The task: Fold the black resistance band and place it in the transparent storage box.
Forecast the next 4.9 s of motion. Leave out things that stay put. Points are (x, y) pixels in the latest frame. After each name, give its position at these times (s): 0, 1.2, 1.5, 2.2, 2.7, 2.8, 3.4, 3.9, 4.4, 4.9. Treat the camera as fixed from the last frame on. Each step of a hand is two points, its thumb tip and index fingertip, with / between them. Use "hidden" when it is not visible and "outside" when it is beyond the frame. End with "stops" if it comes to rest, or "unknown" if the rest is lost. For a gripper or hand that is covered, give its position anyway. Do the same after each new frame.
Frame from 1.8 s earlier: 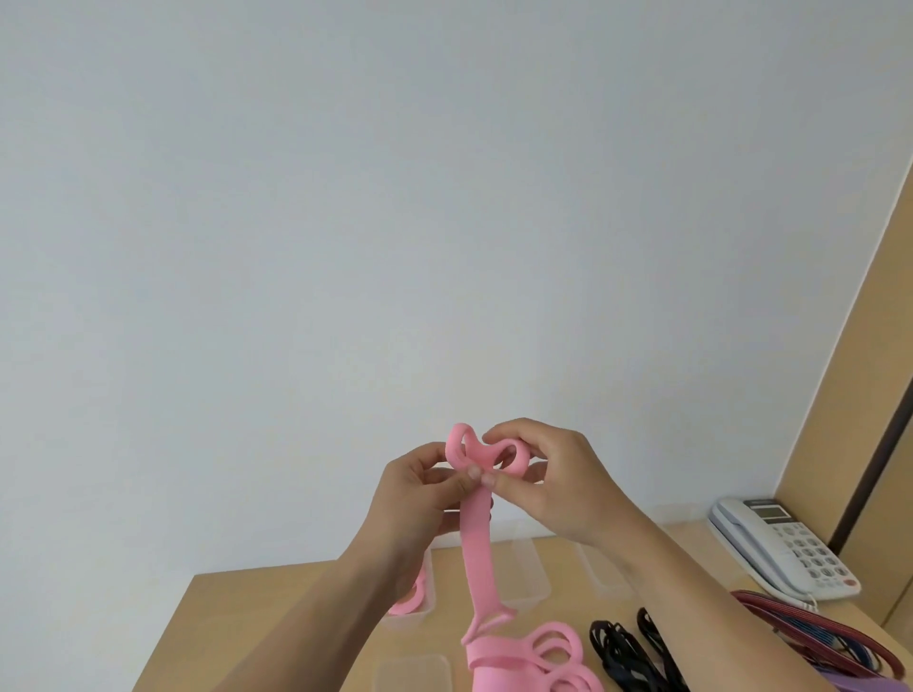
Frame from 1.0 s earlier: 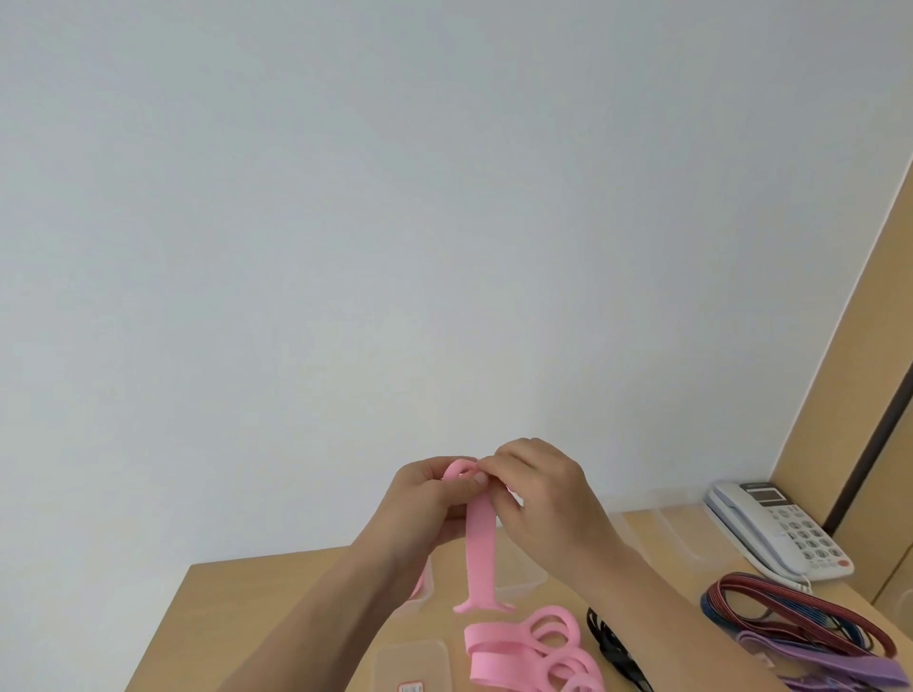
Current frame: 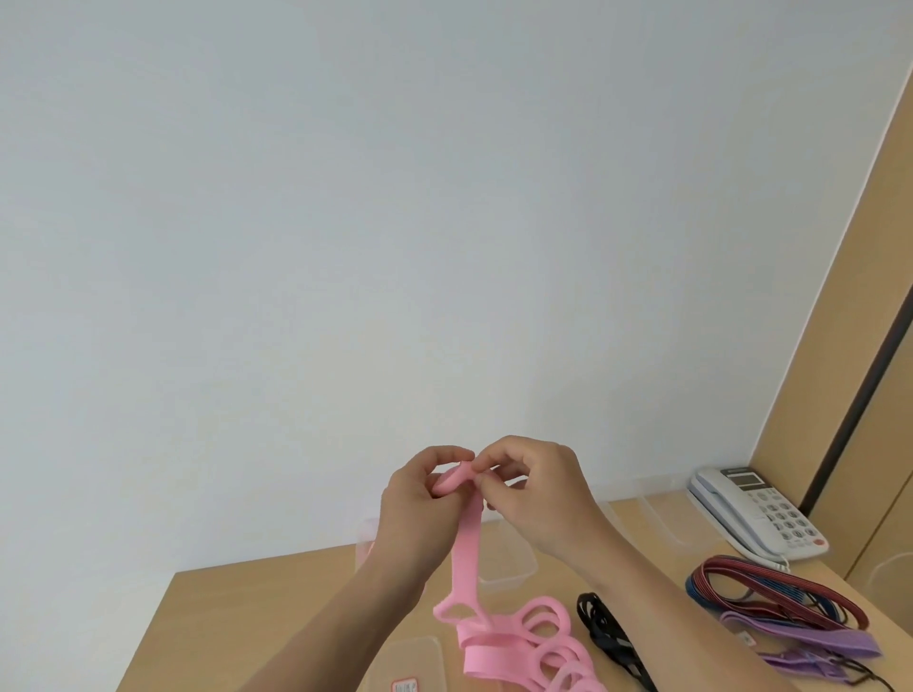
pink resistance band with loop handles: (466, 528) (482, 531) (483, 536) (486, 535) (490, 522) (489, 521) (491, 520) (482, 524) (483, 520) (479, 510)
left hand: (465, 485)/(477, 464) (473, 467)/(492, 500) (491, 473)/(508, 490) (485, 485)/(508, 491) (485, 483)/(500, 480) (485, 484)/(502, 478) (496, 463)/(513, 488) (484, 480)/(496, 471) (486, 477)/(494, 510) (475, 475)/(495, 492)
right hand: (483, 473)/(475, 472) (504, 468)/(491, 459) (498, 471)/(493, 463) (522, 465)/(504, 462) (501, 477)/(501, 454) (500, 477)/(498, 466) (505, 477)/(492, 467) (492, 464)/(484, 449) (498, 468)/(494, 457) (491, 476)/(494, 464)

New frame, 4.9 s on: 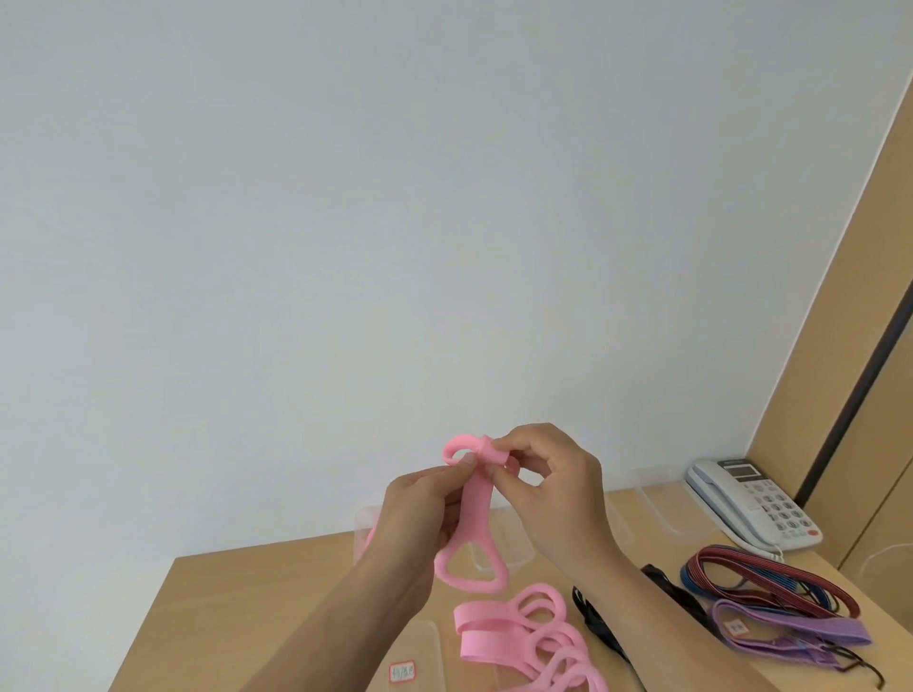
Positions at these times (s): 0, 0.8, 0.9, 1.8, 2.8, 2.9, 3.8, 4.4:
pink resistance band with loop handles: (476, 497) (481, 501) (479, 500) (501, 505) (472, 494) (461, 501) (376, 575) (373, 595)
left hand: (474, 462)/(493, 479) (487, 462)/(498, 489) (484, 468)/(494, 490) (494, 496)/(506, 522) (480, 500)/(492, 491) (467, 513)/(482, 497) (369, 572)/(389, 574) (361, 583)/(364, 570)
right hand: (489, 464)/(492, 452) (498, 471)/(499, 467) (493, 467)/(494, 449) (506, 485)/(505, 466) (476, 498)/(477, 497) (471, 503)/(468, 502) (382, 575)/(371, 565) (346, 625)/(357, 578)

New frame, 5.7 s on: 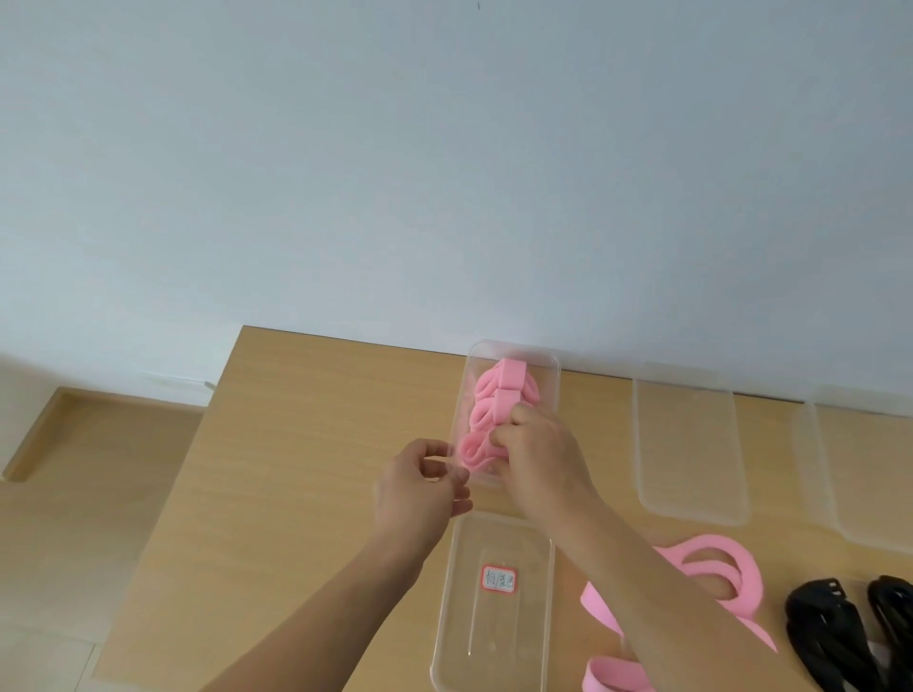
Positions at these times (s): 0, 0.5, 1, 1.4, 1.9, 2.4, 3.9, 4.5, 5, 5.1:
pale pink resistance band with loop handles: (621, 676) (621, 676) (621, 676) outside outside outside outside outside outside outside
left hand: (457, 470)/(455, 454) (460, 491)/(453, 475) (556, 687)/(565, 649) outside outside outside outside outside outside outside
right hand: (496, 448)/(489, 442) (504, 476)/(492, 457) outside outside outside outside outside outside unknown

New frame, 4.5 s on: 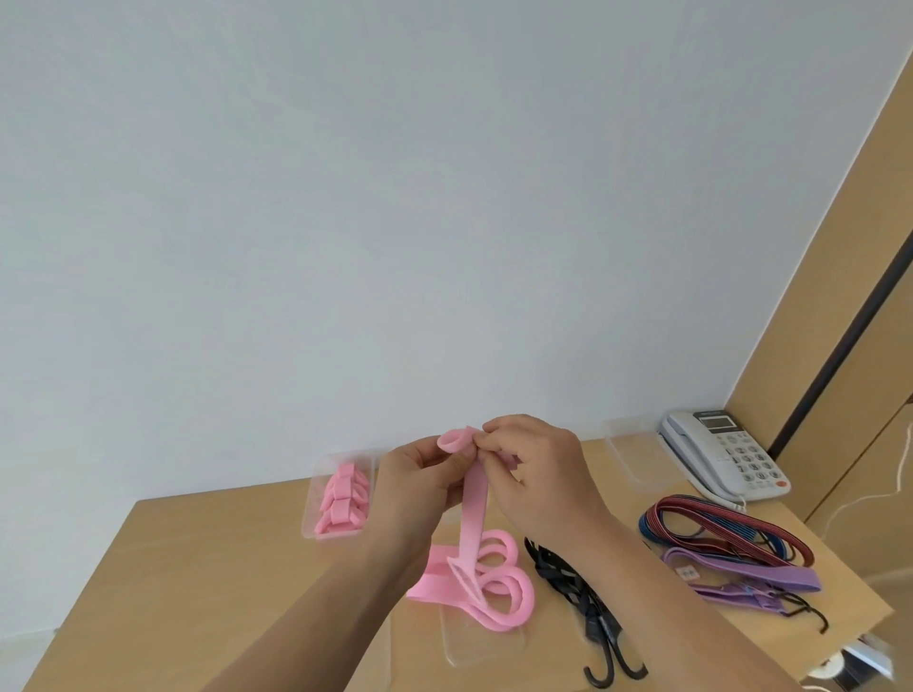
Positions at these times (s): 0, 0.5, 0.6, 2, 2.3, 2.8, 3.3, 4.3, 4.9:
pale pink resistance band with loop handles: (474, 507) (465, 512) (460, 512) (461, 530) (464, 532) (470, 520) (478, 532) (472, 527) (473, 527)
left hand: (471, 450)/(488, 445) (474, 443)/(491, 445) (471, 447)/(487, 444) (468, 458)/(486, 468) (473, 466)/(491, 477) (477, 465)/(493, 465) (486, 467)/(504, 499) (475, 470)/(494, 471) (473, 469)/(488, 486)
right hand: (491, 447)/(475, 450) (479, 440)/(481, 420) (477, 443)/(477, 421) (481, 456)/(475, 450) (489, 471)/(465, 465) (484, 452)/(481, 456) (502, 463)/(497, 456) (485, 458)/(478, 449) (486, 460)/(484, 448)

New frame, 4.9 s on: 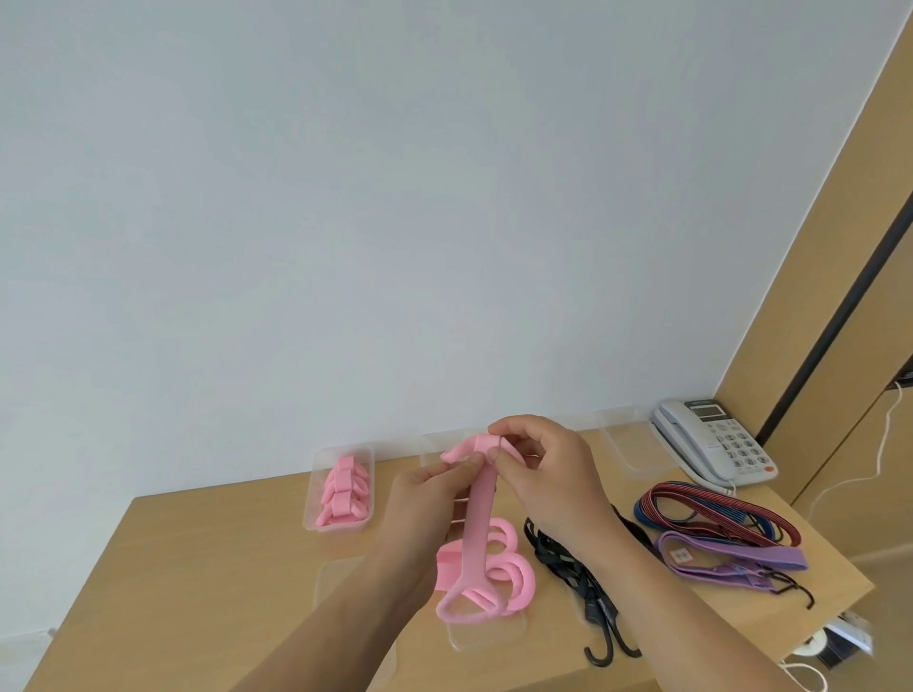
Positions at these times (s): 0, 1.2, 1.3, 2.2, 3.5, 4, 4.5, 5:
pale pink resistance band with loop handles: (479, 511) (467, 490) (466, 486) (470, 494) (473, 475) (473, 467) (484, 470) (476, 491)
left hand: (479, 454)/(493, 472) (474, 435)/(489, 457) (474, 433)/(489, 455) (481, 452)/(495, 459) (484, 447)/(481, 436) (478, 435)/(482, 436) (483, 440)/(487, 454) (480, 444)/(501, 462)

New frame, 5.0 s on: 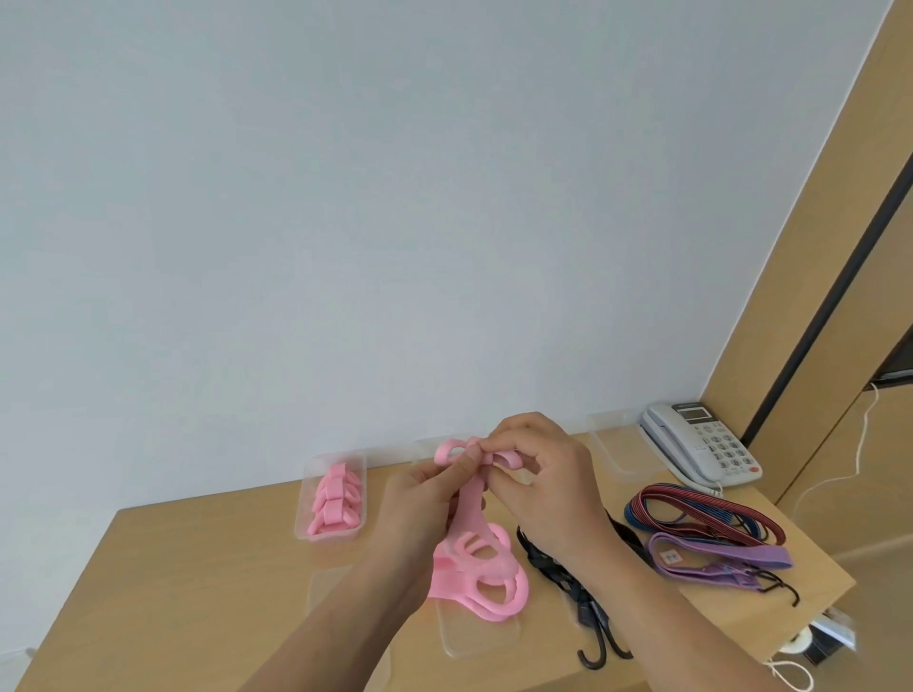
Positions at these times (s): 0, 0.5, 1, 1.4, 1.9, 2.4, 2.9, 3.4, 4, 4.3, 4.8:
pale pink resistance band with loop handles: (471, 497) (475, 497) (486, 486) (487, 474) (480, 472) (479, 466) (461, 479) (430, 490) (415, 523) (436, 495) (453, 453)
left hand: (474, 450)/(495, 467) (478, 463)/(490, 468) (481, 454)/(491, 488) (486, 455)/(495, 474) (484, 456)/(494, 471) (475, 462)/(483, 473) (465, 457)/(481, 471) (427, 498)/(448, 484) (411, 528)/(416, 506) (437, 499)/(432, 483) (437, 461)/(429, 469)
right hand: (486, 462)/(476, 449) (485, 451)/(478, 438) (489, 454)/(494, 436) (497, 462)/(490, 441) (487, 462)/(475, 454) (482, 448)/(480, 435) (469, 487)/(461, 465) (442, 490)/(430, 474) (398, 540)/(386, 508) (431, 513)/(420, 487) (449, 459)/(465, 461)

